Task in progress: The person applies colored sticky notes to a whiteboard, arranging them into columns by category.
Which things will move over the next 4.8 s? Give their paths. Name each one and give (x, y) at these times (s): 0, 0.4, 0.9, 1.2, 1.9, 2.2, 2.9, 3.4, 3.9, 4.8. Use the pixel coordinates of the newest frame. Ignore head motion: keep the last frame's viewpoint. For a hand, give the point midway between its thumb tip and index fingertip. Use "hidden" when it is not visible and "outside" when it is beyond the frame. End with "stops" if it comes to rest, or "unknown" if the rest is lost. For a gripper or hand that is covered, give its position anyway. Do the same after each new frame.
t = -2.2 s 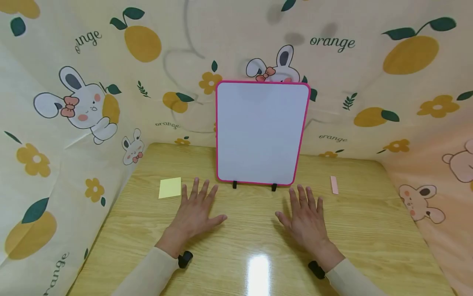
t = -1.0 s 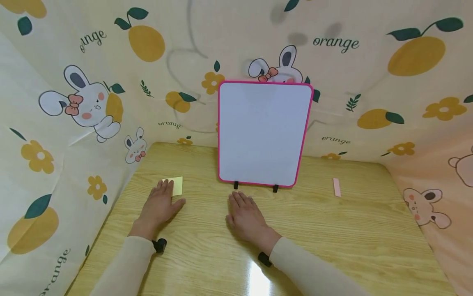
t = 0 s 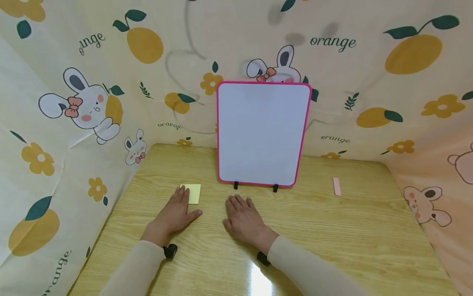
yellow sticky note pad: (190, 194) (207, 197) (230, 202) (240, 205) stops
left hand: (197, 199) (210, 204) (232, 210) (242, 213) stops
right hand: (230, 209) (230, 209) (238, 211) (248, 213) (252, 214) (252, 214) (252, 217) (252, 216) (252, 215) (254, 211)

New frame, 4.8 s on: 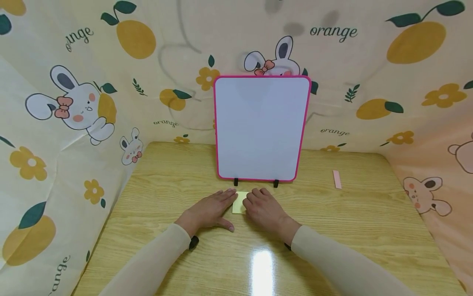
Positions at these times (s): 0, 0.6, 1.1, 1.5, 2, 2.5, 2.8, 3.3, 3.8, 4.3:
yellow sticky note: (242, 201) (242, 201) (242, 201) (241, 199) (241, 198) (241, 198) (241, 197) (241, 196) (241, 195) (241, 191)
right hand: (254, 207) (255, 208) (255, 208) (252, 206) (255, 203) (255, 201) (255, 201) (255, 200) (254, 195) (255, 188)

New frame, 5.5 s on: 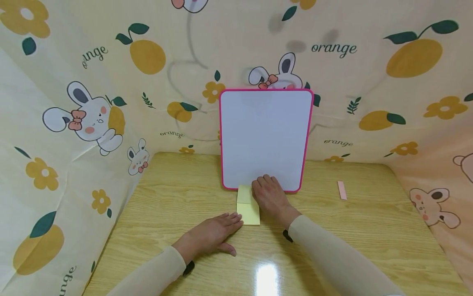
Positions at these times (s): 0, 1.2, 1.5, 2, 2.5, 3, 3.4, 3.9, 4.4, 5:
yellow sticky note: (247, 194) (251, 161) (251, 140) (247, 125) (246, 123) (247, 125) (246, 128) (247, 130) stops
right hand: (261, 189) (264, 161) (266, 144) (260, 130) (258, 128) (258, 133) (258, 136) (257, 139) (251, 137) (256, 137)

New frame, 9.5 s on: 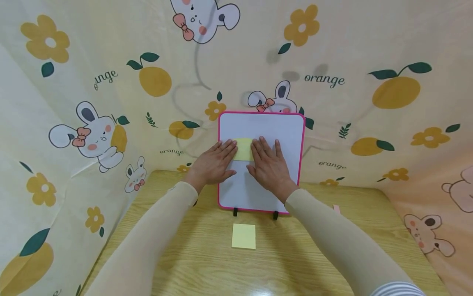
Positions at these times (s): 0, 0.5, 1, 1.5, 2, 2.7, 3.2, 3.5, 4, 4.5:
right hand: (254, 156) (253, 168) (254, 171) (255, 179) (259, 203) (257, 234) (256, 241) stops

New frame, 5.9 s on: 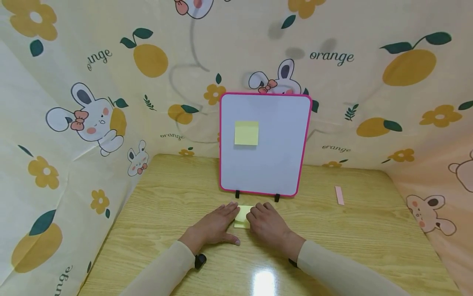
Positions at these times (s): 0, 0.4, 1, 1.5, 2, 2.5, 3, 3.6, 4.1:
yellow sticky note: (244, 214) (244, 213) (244, 213) (244, 212) (244, 209) (244, 208) (244, 208) (243, 205) (244, 201)
left hand: (244, 225) (244, 224) (244, 224) (244, 224) (233, 222) (237, 233) (242, 235) stops
right hand: (258, 222) (259, 221) (259, 220) (259, 220) (259, 215) (258, 211) (258, 208) (258, 202) (258, 197)

